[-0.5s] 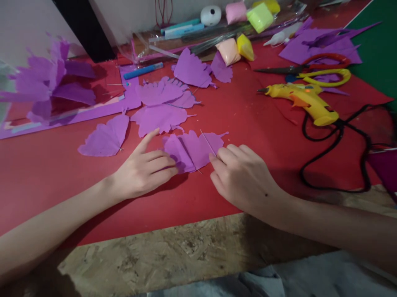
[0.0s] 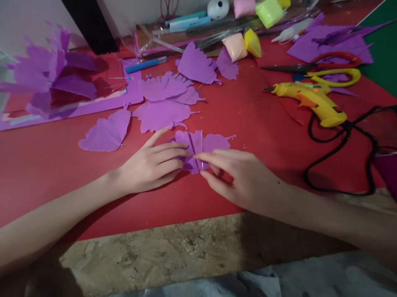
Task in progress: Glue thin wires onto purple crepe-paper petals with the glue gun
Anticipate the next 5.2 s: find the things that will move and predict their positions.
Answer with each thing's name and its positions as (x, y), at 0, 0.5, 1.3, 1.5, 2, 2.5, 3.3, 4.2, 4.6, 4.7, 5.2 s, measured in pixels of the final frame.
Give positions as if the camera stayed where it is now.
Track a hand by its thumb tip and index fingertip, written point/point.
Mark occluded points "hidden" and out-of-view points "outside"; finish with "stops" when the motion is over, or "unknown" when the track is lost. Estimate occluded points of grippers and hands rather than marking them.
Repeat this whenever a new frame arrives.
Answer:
purple crepe-paper petal: (197, 151) (194, 153) (193, 156) (192, 156) (192, 158) (190, 170) stops
thin metal wire: (202, 151) (198, 159) (196, 163) (195, 165) (197, 167) (187, 182) stops
left hand: (178, 165)/(181, 169) (182, 170)/(185, 169) (178, 162)/(189, 159) (176, 164)/(186, 169) (181, 169)/(183, 170) (186, 191)/(189, 171) (186, 196)/(194, 171) (186, 198)/(193, 175) stops
right hand: (204, 164)/(194, 160) (197, 172)/(189, 136) (194, 172)/(190, 148) (198, 162)/(192, 148) (203, 158)/(198, 159) (205, 174)/(196, 173) (206, 174)/(195, 171) (208, 173)/(197, 172) (208, 171)/(195, 171) (207, 171)/(196, 170) (208, 173)/(192, 170)

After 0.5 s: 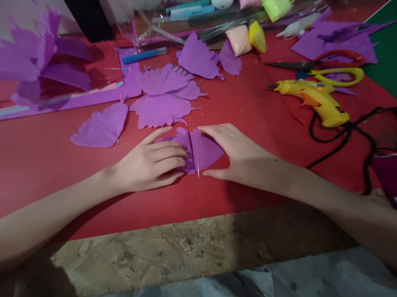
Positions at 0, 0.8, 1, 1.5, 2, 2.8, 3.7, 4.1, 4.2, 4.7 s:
purple crepe-paper petal: (195, 151) (193, 154) (193, 154) (192, 156) (190, 168) stops
thin metal wire: (198, 157) (196, 161) (195, 163) (198, 165) (187, 181) stops
left hand: (181, 168)/(185, 167) (178, 159)/(189, 157) (175, 162)/(185, 167) (181, 167)/(182, 168) (186, 190)/(189, 169) (186, 195)/(194, 170) (186, 197)/(193, 173) stops
right hand: (197, 171)/(190, 133) (194, 170)/(190, 146) (199, 160)/(192, 145) (204, 156)/(198, 157) (206, 173)/(196, 171) (206, 173)/(195, 169) (209, 171)/(197, 170) (208, 170)/(195, 169) (208, 170)/(195, 168) (208, 171)/(192, 168)

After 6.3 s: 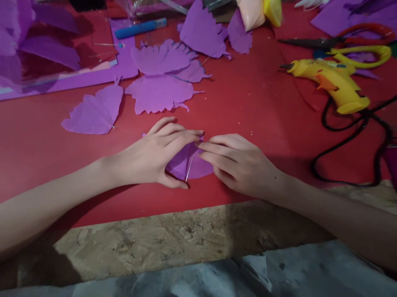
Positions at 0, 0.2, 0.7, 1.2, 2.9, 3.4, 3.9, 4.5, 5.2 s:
yellow hot glue gun: (331, 79) (331, 79) hidden hidden hidden (248, 124) (254, 116) (262, 109) (252, 123)
left hand: (187, 190)/(200, 139) (188, 189)/(201, 139) (188, 187)/(202, 142) (187, 188)/(201, 131) stops
right hand: (211, 160)/(195, 156) (217, 156)/(202, 153) unknown

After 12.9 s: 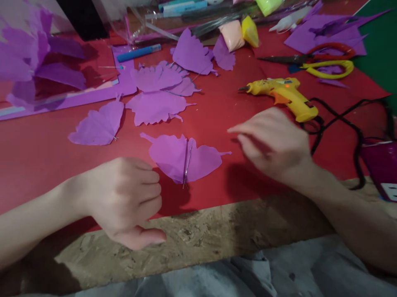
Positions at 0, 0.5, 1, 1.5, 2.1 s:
purple crepe-paper petal: (186, 159) (190, 160) (201, 158) (202, 157) (191, 160)
left hand: (167, 236)/(148, 213) (175, 209)/(172, 177) (176, 192)/(197, 176) (175, 203)/(201, 180) (171, 184)/(188, 176)
right hand: (242, 133)/(227, 135) (223, 153)/(209, 159) (229, 147)/(219, 158) (233, 139)/(217, 140) (216, 165)/(199, 164)

